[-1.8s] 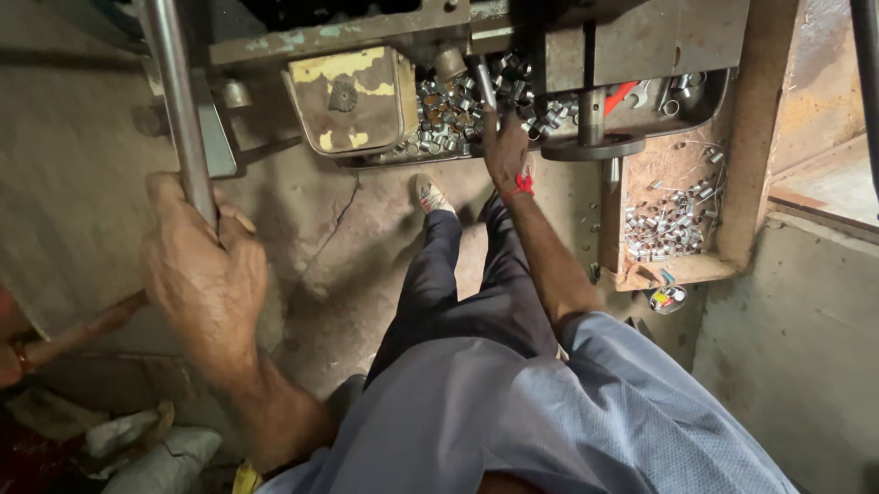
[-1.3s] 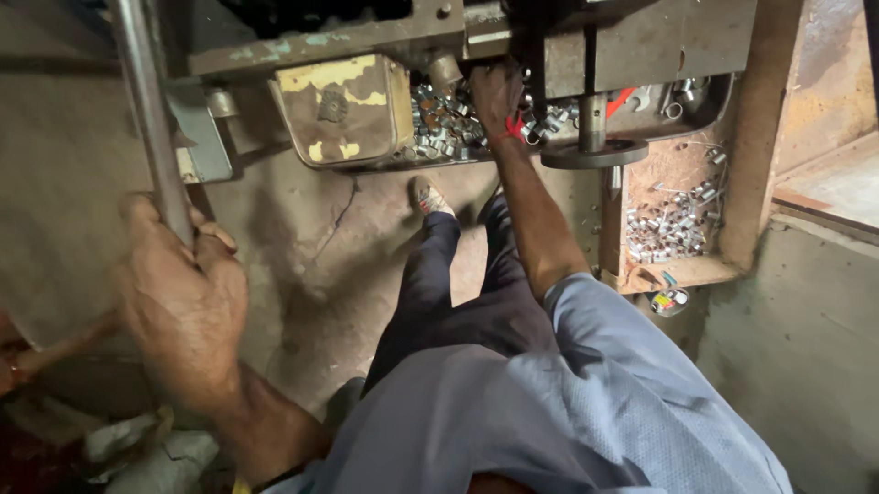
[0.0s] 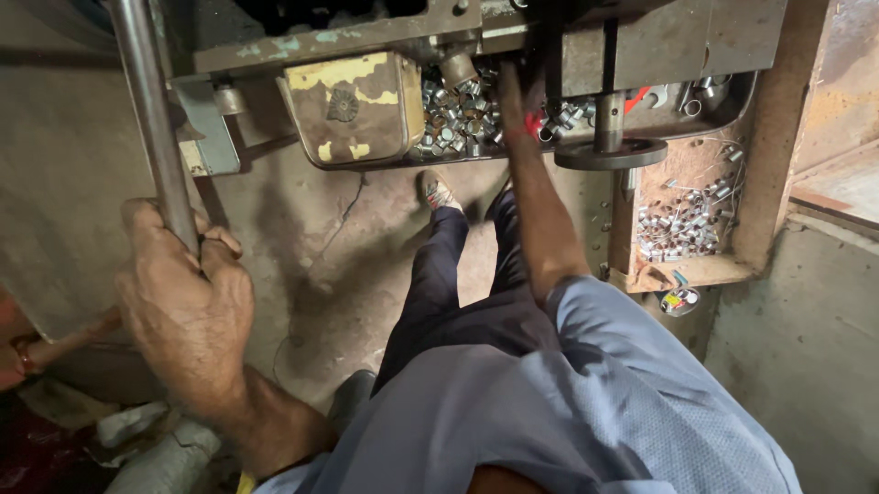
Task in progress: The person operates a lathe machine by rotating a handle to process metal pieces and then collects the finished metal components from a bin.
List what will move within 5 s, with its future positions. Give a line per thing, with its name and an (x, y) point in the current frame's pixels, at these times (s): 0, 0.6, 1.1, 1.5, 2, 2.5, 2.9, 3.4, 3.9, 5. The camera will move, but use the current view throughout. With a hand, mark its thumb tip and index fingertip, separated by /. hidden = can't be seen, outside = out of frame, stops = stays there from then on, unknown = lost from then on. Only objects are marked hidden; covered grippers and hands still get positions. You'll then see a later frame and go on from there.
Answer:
long steel lever with knob end: (151, 110) (143, 95) (145, 95) (151, 112) (125, 86) (120, 77) (143, 89) (149, 99) (159, 123) outside
short shiny metal rod: (504, 82) (498, 80) (504, 76) (506, 71) (560, 117) hidden hidden hidden (520, 119) (510, 240)
left hand: (202, 243)/(190, 227) (202, 257)/(194, 236) (200, 254)/(192, 232) (201, 255)/(191, 233) (204, 262)/(187, 245) (196, 262)/(188, 251) (203, 262)/(200, 250) (208, 263)/(201, 248) (207, 244)/(197, 216) (420, 285)/(386, 227)
right hand: (505, 55)/(547, 49) (490, 80)/(509, 70) (496, 71)/(513, 61) (491, 82)/(501, 78) (543, 127)/(545, 134) (535, 83)/(542, 75) (531, 92)/(535, 81) (526, 91)/(519, 97) (533, 125)/(507, 140) (508, 285)/(511, 255)

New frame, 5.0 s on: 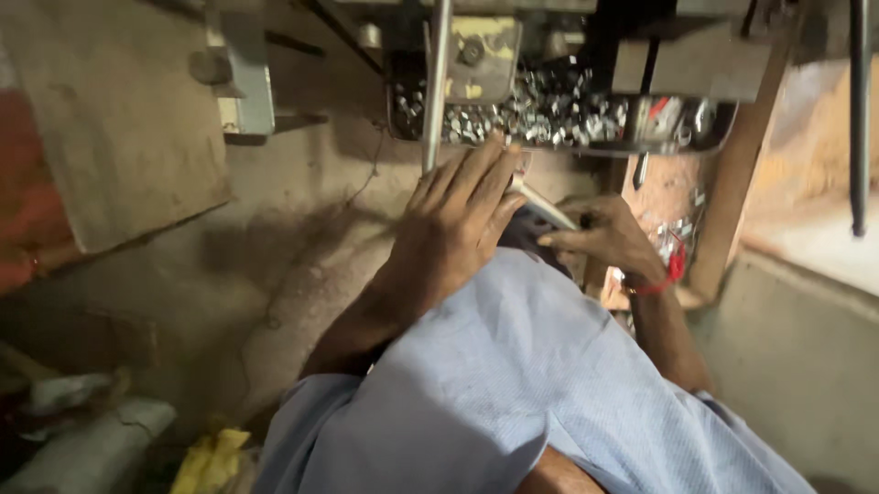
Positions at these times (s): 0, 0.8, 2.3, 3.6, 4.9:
short shiny metal rod: (547, 209) (597, 137) (587, 149) (571, 149) (573, 161)
left hand: (524, 200)/(518, 142) (562, 173)/(546, 135) (571, 163)/(569, 135) (570, 160)/(566, 134) (567, 175)/(573, 150)
right hand: (543, 245)/(544, 223) (630, 141)/(615, 131) (591, 160)/(599, 141) (578, 151)/(580, 152) (586, 165)/(585, 162)

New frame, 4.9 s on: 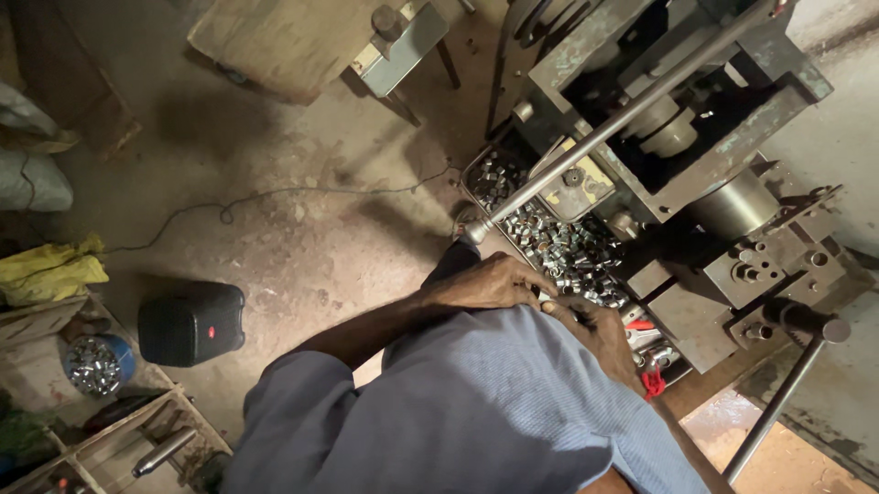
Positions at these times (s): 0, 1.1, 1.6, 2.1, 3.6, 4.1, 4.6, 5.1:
short shiny metal rod: (547, 299) (553, 286) (563, 285) (570, 286) (567, 281) (568, 289) (578, 291) (580, 300)
left hand: (536, 305)/(553, 293) (273, 138)/(274, 144) unknown
right hand: (554, 310)/(553, 307) (554, 285)/(547, 299) (563, 285)/(554, 300) (573, 290)/(561, 302) (568, 290)/(561, 290) (568, 298)/(569, 291) (580, 301)/(576, 299) (601, 306)/(593, 308)

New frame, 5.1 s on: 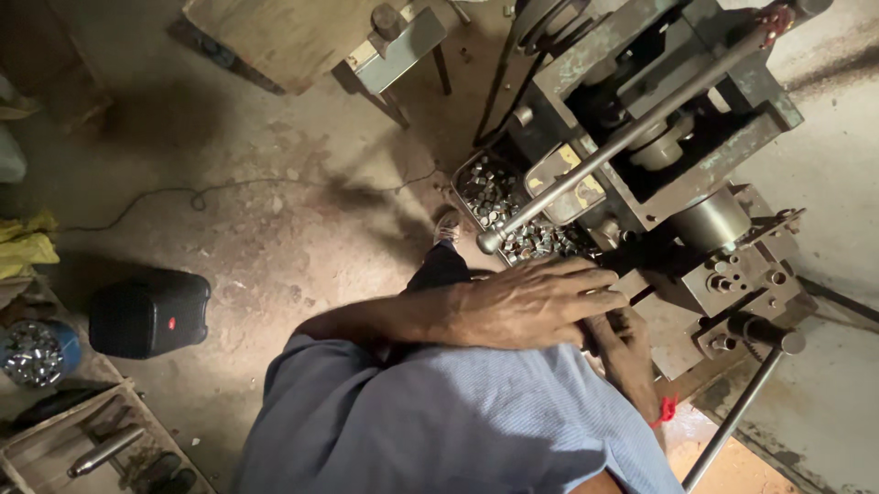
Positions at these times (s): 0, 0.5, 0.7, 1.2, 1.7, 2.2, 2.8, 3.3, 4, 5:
short shiny metal rod: (574, 304) (581, 315) (572, 322) (566, 321) (571, 320) (570, 324) (568, 328) (561, 331) (601, 358) (643, 379)
left hand: (575, 337)/(614, 297) (567, 322)/(584, 311) (557, 330)/(550, 324) (559, 334)/(595, 311) (565, 334)/(585, 319) (559, 340)/(586, 321) (559, 347)/(578, 312) (553, 335)/(571, 328) (550, 336)/(566, 332) (542, 314)/(555, 299)
right hand: (593, 310)/(584, 313) (582, 321)/(572, 311) (576, 327)/(569, 319) (569, 330)/(565, 327) (577, 332)/(569, 330) (579, 332)/(570, 328) (574, 332)/(570, 317) (561, 338)/(554, 333) (567, 341)/(571, 337) (596, 354)/(607, 355)

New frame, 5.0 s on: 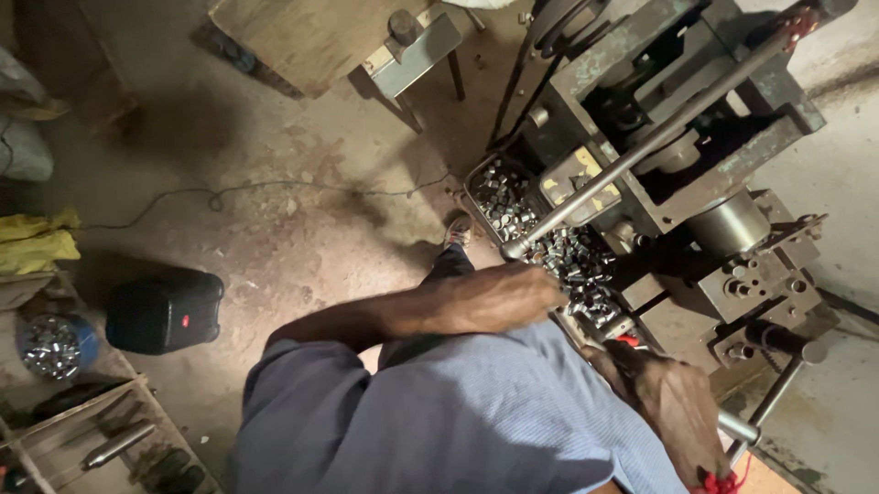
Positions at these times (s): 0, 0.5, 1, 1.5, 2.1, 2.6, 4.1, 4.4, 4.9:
long steel lever with knob end: (657, 134) (657, 134) (657, 134) (657, 134) (782, 189) (657, 129) (681, 131) stops
short shiny metal rod: (659, 383) (603, 360) (586, 389) (609, 376) (642, 369) (641, 342) stops
steel feed handle with round hub: (762, 414) (762, 414) (762, 414) (762, 414) (762, 414) (762, 414) (778, 394) (788, 381) (787, 381)
small metal sleeve: (560, 302) (424, 122) hidden hidden hidden hidden hidden hidden hidden
left hand: (556, 315)/(570, 300) (411, 116)/(421, 116) (506, 215)/(495, 219) (406, 203)/(403, 191) (591, 232)/(595, 194) (502, 136)/(498, 130) unknown
right hand: (611, 356)/(622, 357) (593, 373)/(587, 372) (570, 394)/(564, 393) (587, 366)/(576, 371) (626, 355)/(619, 357) (566, 391)/(565, 404) (738, 387)/(722, 399) (750, 384)/(739, 393) (756, 393)/(746, 402)

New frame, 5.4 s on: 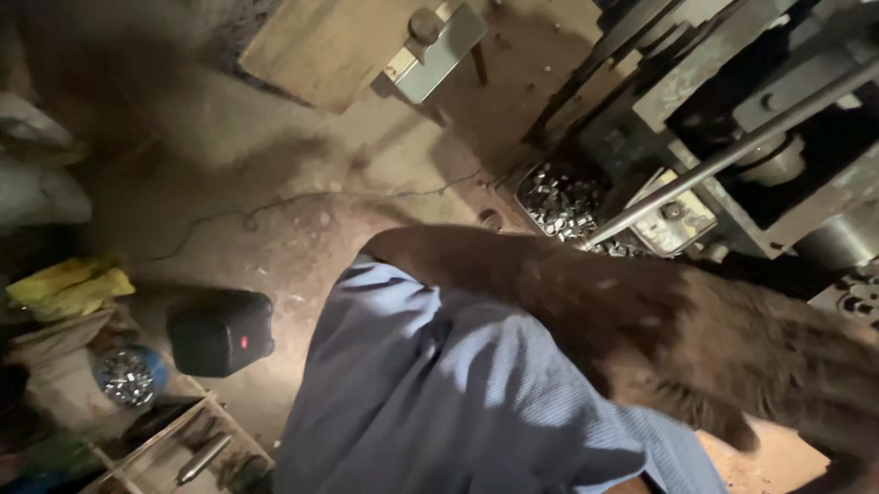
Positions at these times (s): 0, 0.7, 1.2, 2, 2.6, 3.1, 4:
long steel lever with knob end: (735, 152) (735, 152) (735, 152) (735, 152) (780, 165) (717, 139) (727, 165)
steel feed handle with round hub: (865, 419) (862, 418) (862, 427) outside outside outside outside
left hand: (669, 295)/(699, 272) (652, 338)/(680, 330) (645, 322)/(662, 307) (582, 189)/(580, 170) (591, 175)/(578, 168) (534, 149)/(522, 138) (514, 171)/(518, 146)
right hand: (819, 388)/(801, 398) (815, 397)/(796, 410) (814, 402)/(793, 415) (813, 361)/(795, 358) (828, 379)/(812, 392) (801, 370)/(794, 384) (804, 411)/(797, 421)

